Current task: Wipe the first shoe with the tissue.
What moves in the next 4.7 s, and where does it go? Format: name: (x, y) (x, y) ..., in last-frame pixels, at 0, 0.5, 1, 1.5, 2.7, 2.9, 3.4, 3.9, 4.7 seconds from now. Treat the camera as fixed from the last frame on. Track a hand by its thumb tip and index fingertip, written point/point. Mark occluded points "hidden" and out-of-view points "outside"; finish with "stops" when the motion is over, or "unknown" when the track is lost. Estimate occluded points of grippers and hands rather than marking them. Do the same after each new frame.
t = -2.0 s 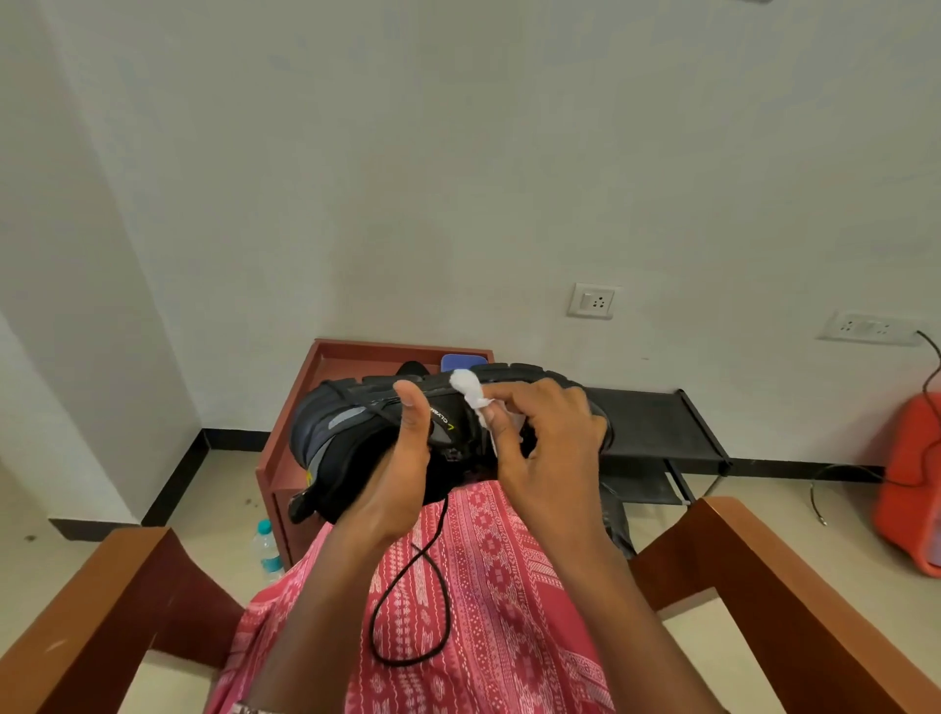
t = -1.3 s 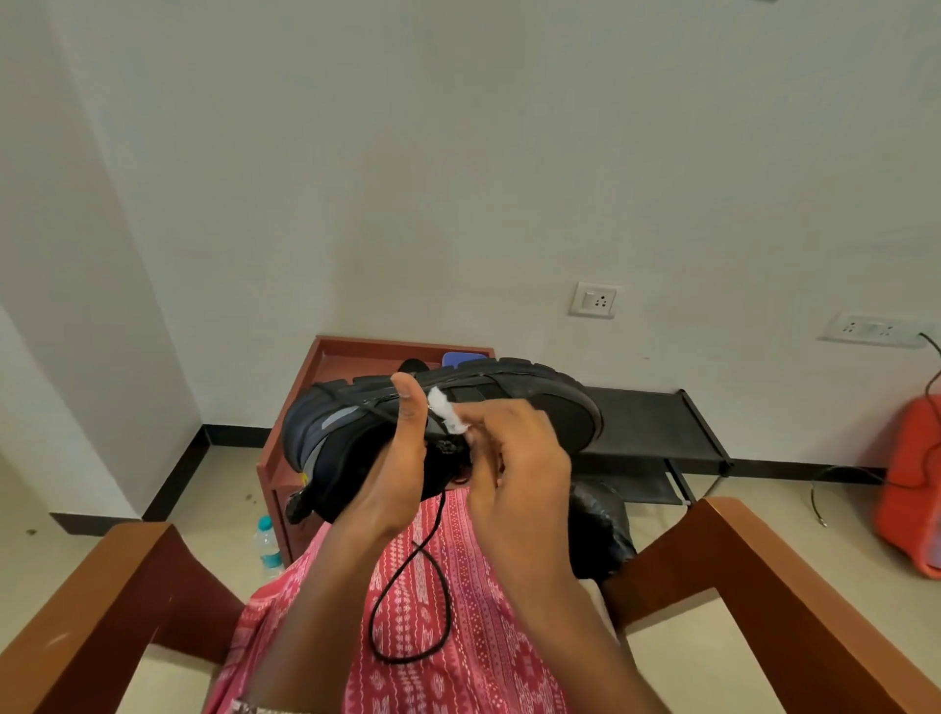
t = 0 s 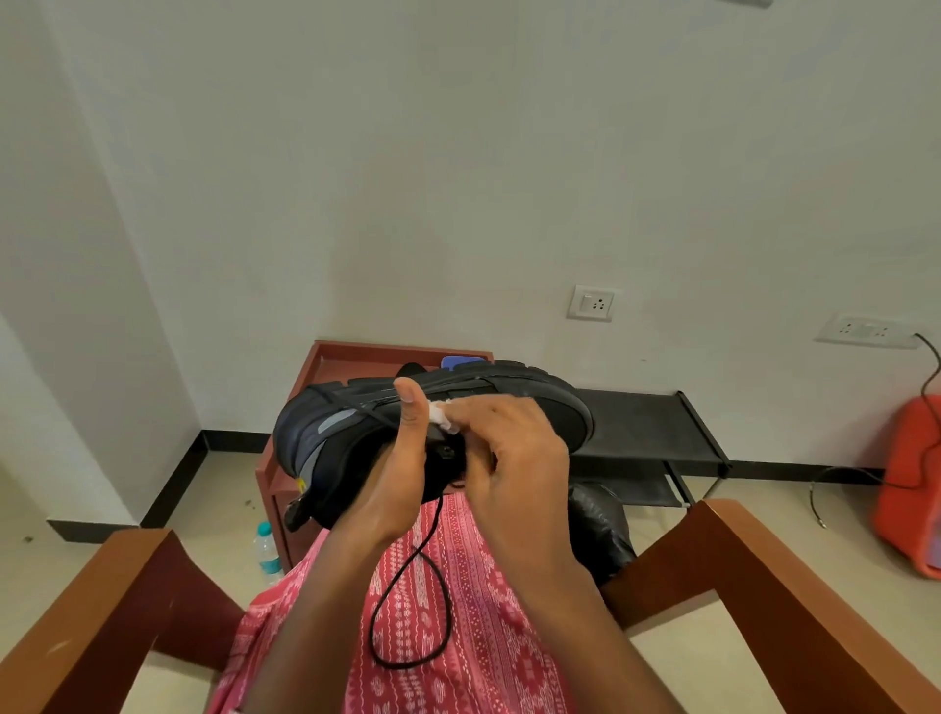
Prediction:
white tissue: (443, 417) (437, 420) (438, 400) (450, 391) (444, 406) (442, 419) (434, 419) (448, 418) (518, 392)
left hand: (405, 384)/(498, 419) (394, 376)/(492, 433) (401, 377)/(498, 411) (409, 376)/(502, 400) (409, 382)/(505, 413) (405, 375)/(500, 428) (389, 370)/(490, 449) (393, 371)/(501, 431) (399, 358)/(484, 385)
right hand: (474, 431)/(449, 406) (471, 434)/(448, 412) (473, 414)/(452, 395) (486, 412)/(465, 390) (478, 430)/(454, 400) (474, 440)/(454, 408) (472, 437)/(450, 409) (477, 447)/(460, 413) (547, 408)/(540, 384)

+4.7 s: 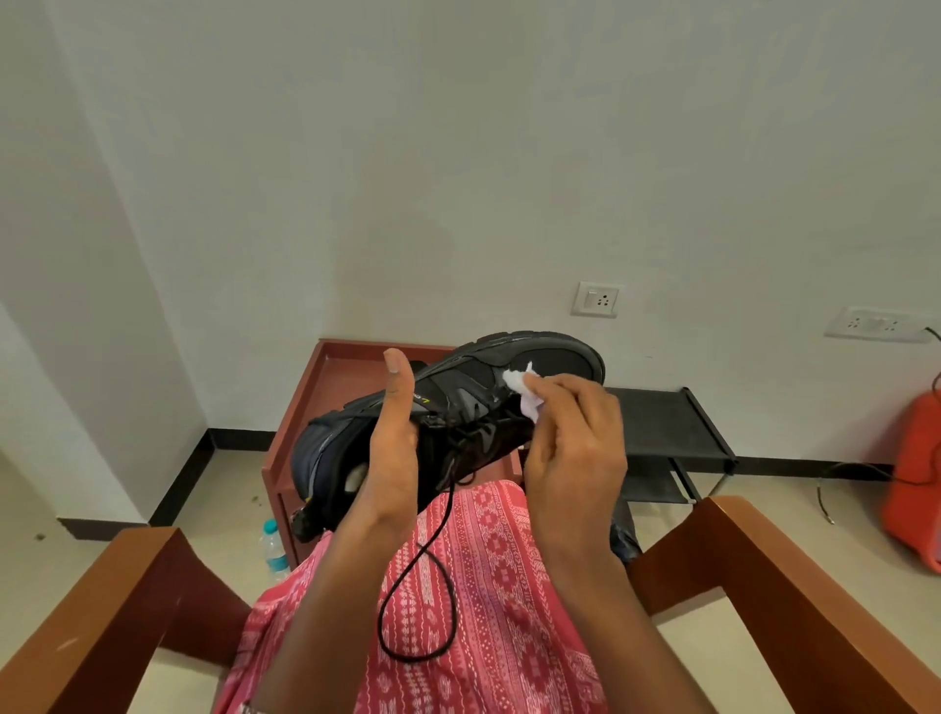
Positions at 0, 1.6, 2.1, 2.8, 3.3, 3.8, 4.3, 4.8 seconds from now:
black sneaker: (443, 417) (439, 388) (443, 396) (448, 406) (440, 408) (444, 416) (449, 424) (458, 423)
white tissue: (523, 390) (418, 423) (407, 439) (457, 368) (461, 427) (478, 432) (473, 381) (482, 375)
left hand: (403, 357)/(488, 384) (422, 385)/(447, 379) unknown
right hand: (552, 407)/(545, 383) (448, 457)/(425, 427) (429, 456)/(412, 439) (471, 375)/(468, 360) (485, 432)/(460, 413) (486, 443)/(481, 435) (486, 395)/(479, 386) (497, 383)/(490, 375)

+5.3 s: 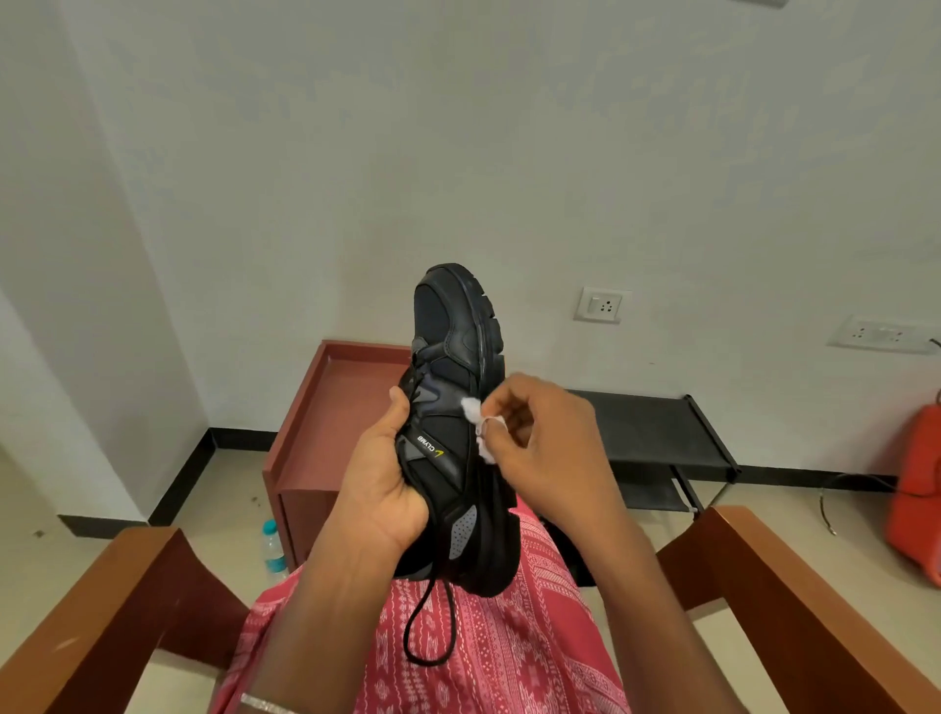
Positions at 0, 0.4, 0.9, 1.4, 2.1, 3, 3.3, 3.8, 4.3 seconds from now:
black sneaker: (453, 428) (434, 423) (449, 424) (456, 419) (437, 395) (445, 405) (434, 409) stops
white tissue: (482, 425) (467, 480) (481, 397) (483, 382) (452, 421) (436, 425) (447, 466) (456, 449) (462, 405)
left hand: (411, 381)/(468, 389) (390, 378)/(450, 385) (403, 378)/(457, 381) (412, 372)/(471, 378) (399, 358)/(463, 362) (429, 375)/(471, 379) (409, 370)/(446, 373) (397, 372)/(446, 377) (400, 374)/(443, 376)
right hand: (490, 420)/(482, 418) (469, 474)/(466, 472) (490, 397)/(481, 388) (497, 386)/(488, 374) (463, 429)/(453, 416) (455, 428)/(442, 414) (457, 481)/(443, 461) (463, 460)/(458, 454) (472, 417)/(463, 405)

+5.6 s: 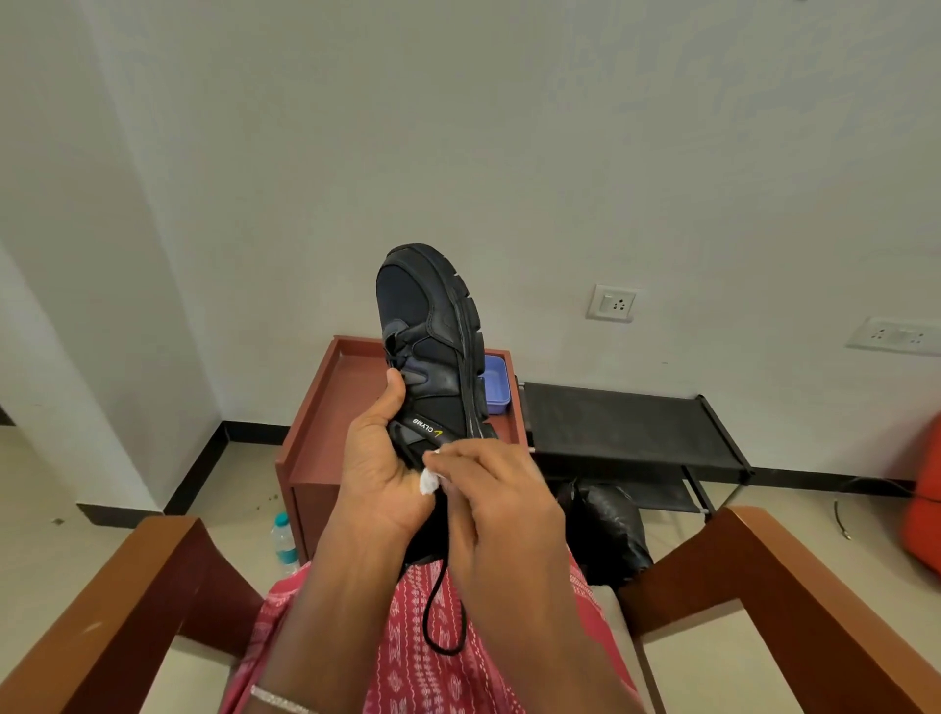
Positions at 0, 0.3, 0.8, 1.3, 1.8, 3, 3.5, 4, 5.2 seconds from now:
black sneaker: (438, 403) (440, 396) (438, 403) (430, 403) (408, 401) (370, 399) (383, 402) (389, 386) (386, 374)
white tissue: (432, 477) (420, 443) (456, 436) (469, 434) (473, 475) (472, 405) (431, 437) (429, 439) (472, 437)
left hand: (409, 365)/(455, 366) (418, 373)/(448, 371) (416, 369)/(462, 373) (405, 366)/(449, 367) (380, 366)/(417, 361) (441, 368)/(470, 382) (398, 362)/(467, 398) (406, 358)/(467, 399) (419, 357)/(435, 365)
right hand: (450, 480)/(431, 451) (442, 429)/(421, 416) (484, 440)/(465, 406) (489, 426)/(476, 397) (499, 466)/(480, 439) (495, 398)/(476, 385) (453, 438)/(420, 419) (454, 430)/(433, 409) (478, 413)/(472, 401)

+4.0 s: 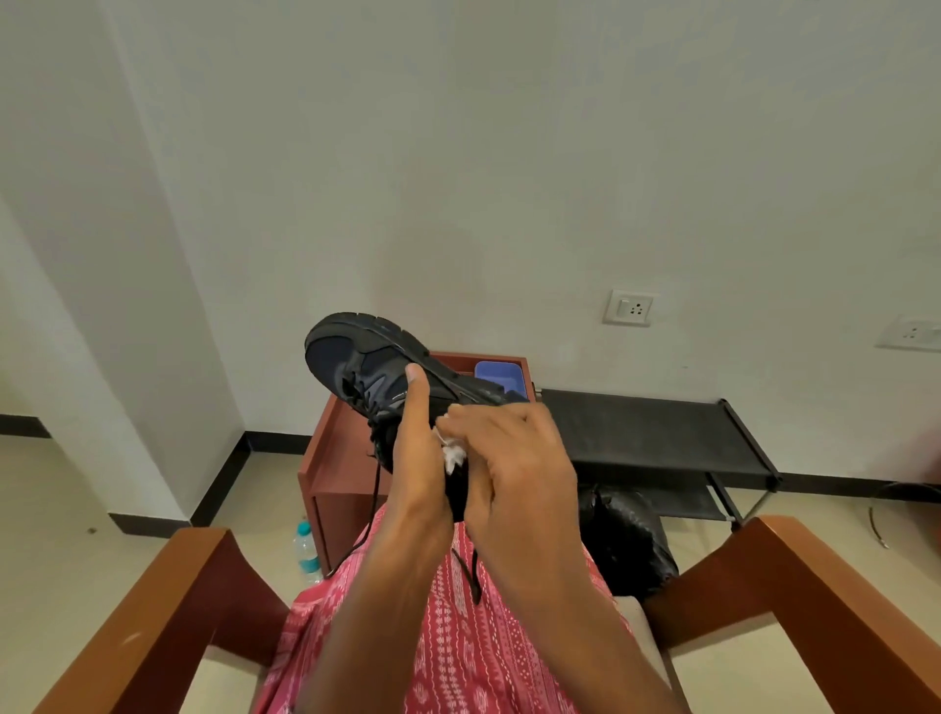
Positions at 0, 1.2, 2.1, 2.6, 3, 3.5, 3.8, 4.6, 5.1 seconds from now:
black sneaker: (410, 397) (407, 385) (356, 422) (422, 419) (398, 414) (399, 407) (390, 398) (384, 405) (395, 406)
white tissue: (451, 450) (494, 448) (535, 529) (504, 398) (451, 408) (456, 458) (446, 439) (440, 462) (488, 463)
left hand: (427, 369)/(488, 409) (439, 369)/(455, 376) (360, 367)/(433, 379) (433, 368)/(465, 389) (437, 382)/(465, 389) (402, 362)/(454, 382) (398, 363)/(456, 383) (394, 362)/(464, 409) (428, 368)/(460, 391)
right hand: (476, 441)/(454, 420) (499, 423)/(492, 411) (505, 446)/(507, 448) (468, 358)/(498, 331) (437, 407)/(428, 399) (491, 488)/(454, 409) (472, 482)/(442, 408) (465, 514)/(431, 431) (501, 508)/(490, 430)

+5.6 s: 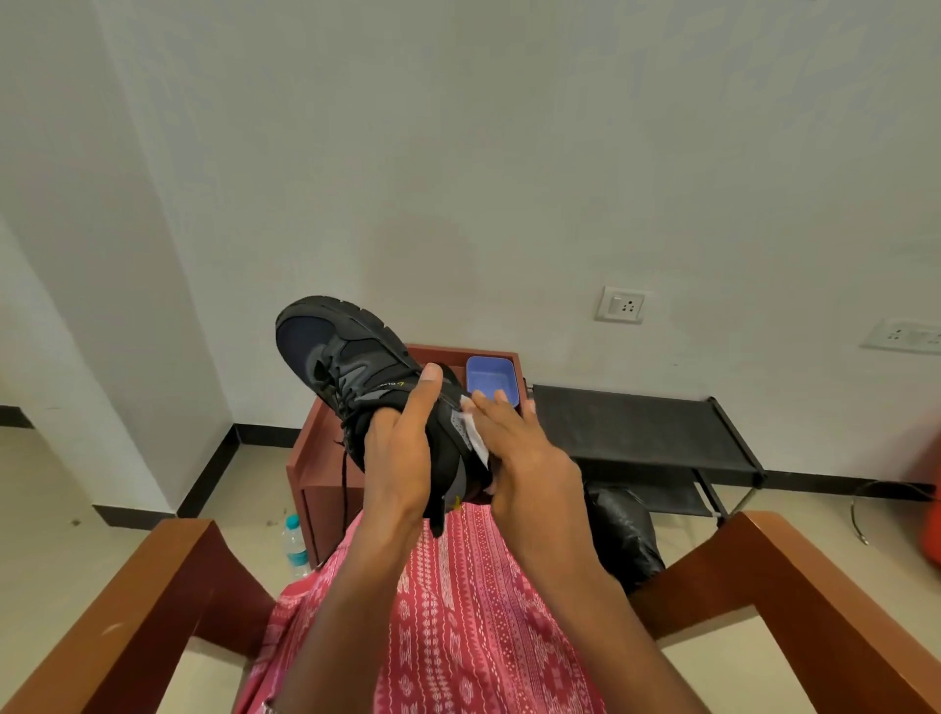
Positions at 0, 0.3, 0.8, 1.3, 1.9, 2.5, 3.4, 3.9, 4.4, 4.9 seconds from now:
black sneaker: (390, 389) (387, 393) (387, 394) (382, 402) (383, 401) (378, 398) (376, 404) (388, 398) (409, 400) (410, 411)
white tissue: (473, 431) (492, 443) (499, 455) (489, 463) (475, 445) (444, 457) (426, 470) (463, 408) (485, 416) (497, 441)
left hand: (438, 365)/(463, 384) (450, 371)/(461, 399) (439, 373)/(445, 399) (429, 382)/(429, 406) (398, 352)/(431, 390) (383, 355)/(444, 401) (369, 362)/(436, 391) (446, 377)/(462, 398) (477, 400)/(470, 435) (443, 402)/(455, 419)
right hand: (487, 463)/(471, 401) (508, 467)/(494, 410) (510, 482)/(508, 435) (491, 498)/(494, 444) (469, 475)/(454, 416) (456, 489)/(429, 413) (432, 490)/(411, 445) (467, 408)/(448, 402) (494, 420)/(474, 418) (517, 478)/(502, 434)

